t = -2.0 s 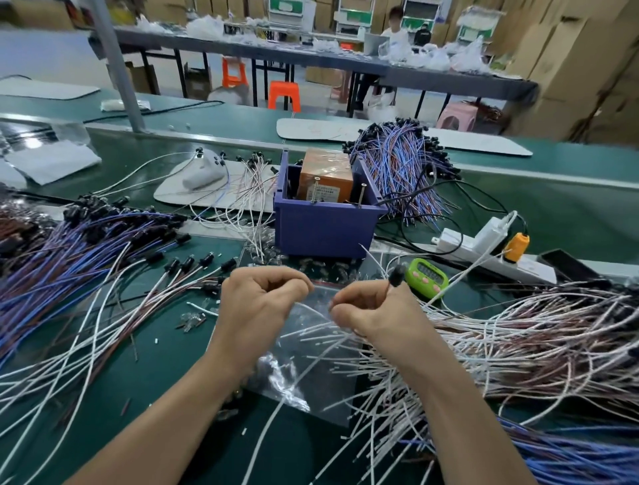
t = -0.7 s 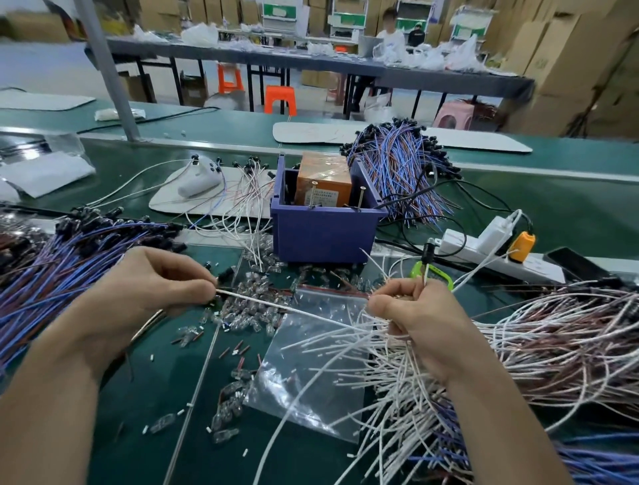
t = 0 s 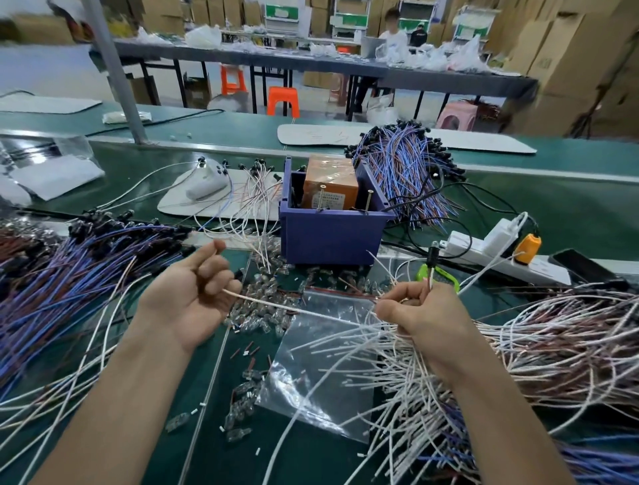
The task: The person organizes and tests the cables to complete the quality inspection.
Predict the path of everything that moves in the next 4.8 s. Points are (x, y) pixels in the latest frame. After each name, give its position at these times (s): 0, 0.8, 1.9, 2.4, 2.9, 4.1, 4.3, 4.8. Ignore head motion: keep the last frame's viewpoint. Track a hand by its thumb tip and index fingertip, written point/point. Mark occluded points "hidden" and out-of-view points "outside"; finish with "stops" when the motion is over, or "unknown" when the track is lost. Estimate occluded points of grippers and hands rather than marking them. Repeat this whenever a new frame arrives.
white and brown cable with black bulb socket: (334, 320) (340, 362) (363, 300) (367, 274) (370, 278) (453, 271) (462, 292) (517, 326)
left hand: (219, 242)/(224, 244) (273, 289)/(299, 259) (303, 228)/(306, 222) (299, 213)/(306, 210) (302, 213)/(307, 216) (393, 228)/(389, 237) (434, 269)/(458, 267) (444, 332)/(470, 327)
right hand: (372, 310)/(377, 311) (372, 305)/(375, 305) (383, 244)/(386, 248) (383, 231)/(388, 235) (383, 226)/(388, 230) (434, 214)/(400, 256) (497, 213)/(456, 240) outside/(613, 315)

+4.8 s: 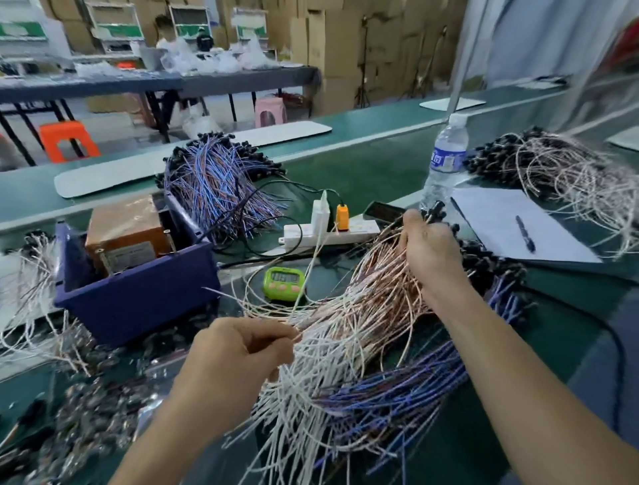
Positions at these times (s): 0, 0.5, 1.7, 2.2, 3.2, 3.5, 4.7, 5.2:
white and brown cable with black bulb socket: hidden hidden hidden outside outside (131, 343) (204, 346) (161, 353)
left hand: (291, 336)/(304, 323) (291, 339)/(296, 337) outside outside outside (47, 472)/outside (177, 356)/(174, 340) (137, 343)/(132, 345)
right hand: (412, 207)/(400, 250) (393, 220)/(421, 245) outside outside (89, 322)/(54, 326) (190, 305)/(169, 305) (202, 299)/(187, 315) (181, 346)/(172, 352)

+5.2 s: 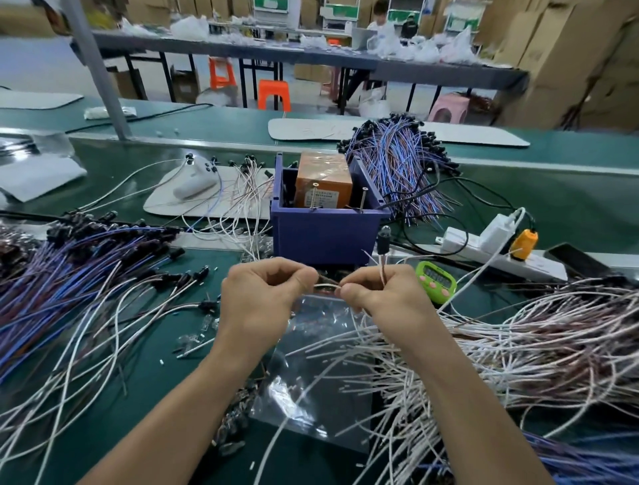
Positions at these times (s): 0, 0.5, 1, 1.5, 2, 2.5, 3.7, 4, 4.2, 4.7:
white and brown cable with black bulb socket: (327, 286) (354, 262) (347, 241) (347, 270) (343, 323) (367, 280) (372, 270) (370, 270) (372, 277) (365, 291)
left hand: (315, 268)/(315, 268) (244, 260)/(253, 257) (191, 232)/(203, 222) (249, 231)/(273, 231) (267, 236)/(280, 226) (313, 216)/(328, 217) (287, 213)/(300, 210) (284, 213)/(288, 223) (288, 218)/(290, 228) (274, 214)/(271, 219)
right hand: (339, 289)/(335, 289) (381, 272)/(377, 272) (385, 266)/(382, 265) (367, 285)/(366, 286) (381, 250)/(370, 249) (374, 213)/(375, 213) (383, 218)/(395, 226) (383, 216)/(393, 227) (374, 223)/(392, 231) (396, 247)/(406, 257)

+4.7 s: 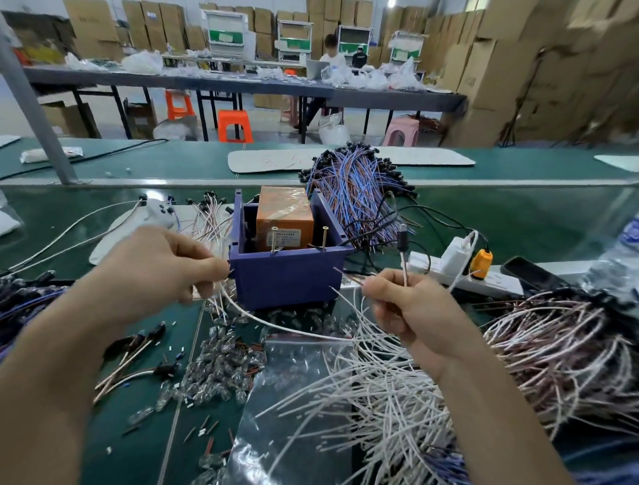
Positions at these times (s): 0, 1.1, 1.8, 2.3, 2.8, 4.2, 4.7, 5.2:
white and brown cable with black bulb socket: (334, 338) (482, 390) (512, 356) (516, 355) (491, 354) hidden hidden hidden
white and brown cable with black bulb socket: hidden hidden hidden hidden hidden (134, 368) (198, 320) (256, 343)
small bunch of white and brown cables: (115, 375) hidden hidden hidden hidden outside (72, 444) (72, 444)
left hand: (232, 264)/(228, 272) (461, 406)/(455, 423) (456, 352)/(473, 371) (446, 358)/(459, 371) (451, 364)/(459, 371) (117, 371)/(125, 361) (163, 359)/(125, 300) (221, 371)/(222, 350)
right hand: (361, 285)/(372, 298) (488, 328)/(451, 355) (558, 337)/(546, 346) (580, 327)/(599, 359) (532, 317)/(547, 360) (160, 353)/(153, 360) (255, 289)/(258, 283) (284, 315)/(260, 315)

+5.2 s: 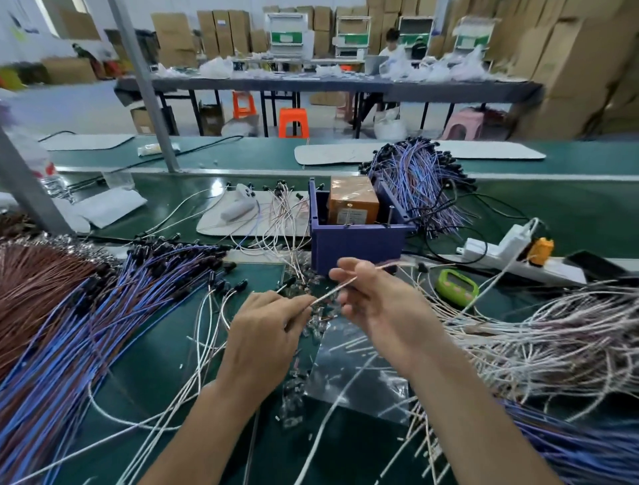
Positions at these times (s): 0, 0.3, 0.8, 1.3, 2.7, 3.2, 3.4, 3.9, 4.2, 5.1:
white and brown cable with black bulb socket: (334, 290) (334, 281) (401, 271) (389, 281) (409, 271) (408, 283) (408, 322) (410, 367) (408, 364) (416, 304)
left hand: (306, 310)/(307, 294) (242, 322)/(259, 295) (384, 296)/(369, 248) (370, 303)/(366, 276) (291, 273)/(300, 273) (281, 261)/(295, 264) (329, 279)/(329, 280) (378, 296)/(373, 279) (376, 293)/(377, 291) (358, 293)/(360, 286)
right hand: (360, 267)/(339, 268) (398, 247)/(380, 252) (448, 233)/(433, 237) (422, 254)/(409, 258) (465, 259)/(456, 257) (462, 261)/(451, 262) (421, 273)/(412, 276) (376, 293)/(373, 309) (372, 292)/(370, 307) (402, 273)/(391, 275)

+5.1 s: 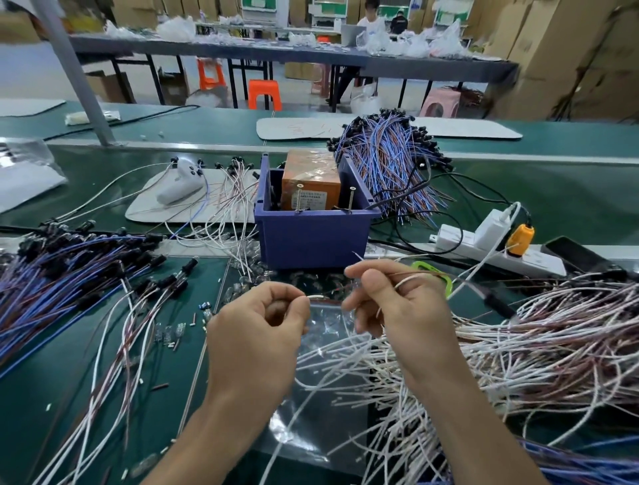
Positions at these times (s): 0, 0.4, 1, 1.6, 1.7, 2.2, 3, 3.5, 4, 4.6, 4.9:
white and brown cable with black bulb socket: (377, 312) (360, 337) (368, 384) (362, 377) (363, 376) (372, 295) (384, 255) (383, 252) (375, 252) (377, 243) (381, 244)
left hand: (308, 297)/(308, 291) (318, 303)/(318, 309) (318, 297)/(315, 294) (344, 328)/(337, 314) (342, 323)/(336, 312) (284, 254)/(289, 246) (292, 204)/(292, 217) (284, 207)/(287, 220) (279, 207)/(286, 223) (281, 204)/(287, 216) (278, 202)/(284, 213)
right hand: (362, 272)/(347, 276) (334, 300)/(332, 299) (365, 275)/(344, 306) (342, 294)/(332, 305) (337, 299)/(332, 309) (395, 213)/(388, 231) (409, 189)/(400, 204) (399, 188)/(392, 205) (395, 193)/(391, 207) (397, 192)/(387, 196) (400, 192)/(391, 199)

